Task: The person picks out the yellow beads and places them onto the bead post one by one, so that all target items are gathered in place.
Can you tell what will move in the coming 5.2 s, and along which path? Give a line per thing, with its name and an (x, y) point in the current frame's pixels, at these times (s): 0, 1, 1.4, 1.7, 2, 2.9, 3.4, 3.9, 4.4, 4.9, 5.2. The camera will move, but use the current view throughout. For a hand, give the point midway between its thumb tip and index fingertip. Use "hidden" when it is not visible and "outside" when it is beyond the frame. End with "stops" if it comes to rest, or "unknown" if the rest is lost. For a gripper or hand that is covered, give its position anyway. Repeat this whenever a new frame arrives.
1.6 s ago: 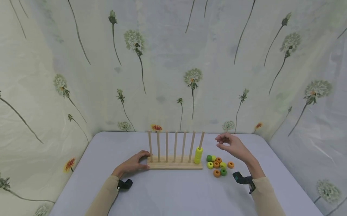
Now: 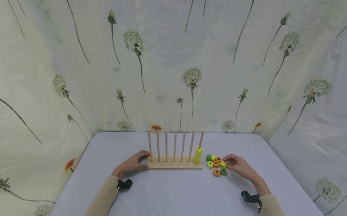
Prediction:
yellow bead: (222, 164) (222, 164) (222, 164) (222, 164) (222, 163) (223, 162) (223, 160) (223, 157) (222, 155) (221, 153) (219, 148)
right hand: (229, 161) (228, 162) (227, 162) (227, 162) (226, 161) (228, 159) (228, 157) (228, 154) (227, 153) (225, 151) (224, 146)

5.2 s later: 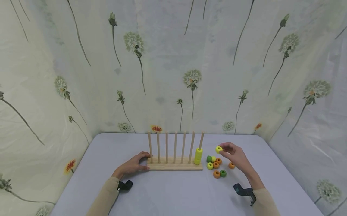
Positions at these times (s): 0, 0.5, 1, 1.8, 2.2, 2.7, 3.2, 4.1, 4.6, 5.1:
yellow bead: (219, 149) (216, 139) (212, 132) (205, 130) (204, 130) (203, 131) (200, 147) stops
right hand: (224, 147) (221, 138) (218, 131) (211, 129) (210, 129) (209, 130) (209, 130) (211, 131) (213, 135) (215, 143)

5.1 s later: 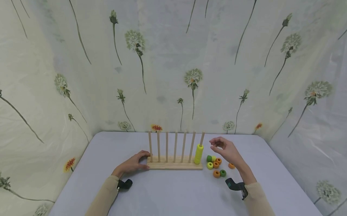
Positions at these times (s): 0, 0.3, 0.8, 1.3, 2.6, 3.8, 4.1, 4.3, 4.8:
right hand: (216, 143) (217, 149) (219, 155) (219, 158) (215, 162) (214, 162) (214, 162) (215, 161) (218, 158)

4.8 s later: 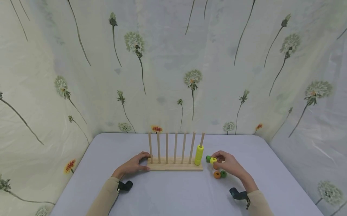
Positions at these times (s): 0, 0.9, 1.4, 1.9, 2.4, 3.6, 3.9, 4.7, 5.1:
yellow bead: (213, 161) (218, 155) (218, 154) (218, 151) (216, 145) (209, 130) (207, 130) (204, 131) (204, 131)
right hand: (218, 158) (222, 154) (223, 152) (222, 150) (221, 144) (213, 129) (211, 129) (209, 130) (209, 131)

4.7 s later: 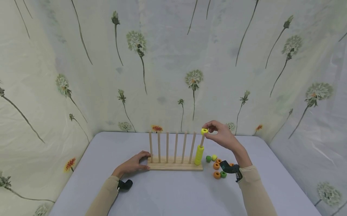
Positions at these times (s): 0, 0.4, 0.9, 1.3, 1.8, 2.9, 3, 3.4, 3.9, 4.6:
yellow bead: (204, 131) (204, 131) (204, 132) (204, 132) (204, 133) (201, 144) stops
right hand: (209, 131) (209, 131) (209, 131) (209, 131) (209, 131) (211, 131) (212, 132) (218, 134) (222, 141) (220, 148)

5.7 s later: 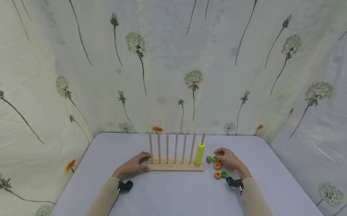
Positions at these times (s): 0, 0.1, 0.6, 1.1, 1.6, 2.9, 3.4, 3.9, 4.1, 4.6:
yellow bead: (214, 158) (214, 158) (217, 158) (218, 158) (219, 156) (219, 155) (218, 153) (219, 146) (219, 141) (215, 133)
right hand: (219, 153) (219, 154) (222, 156) (222, 156) (223, 154) (223, 153) (223, 152) (223, 145) (223, 141) (220, 133)

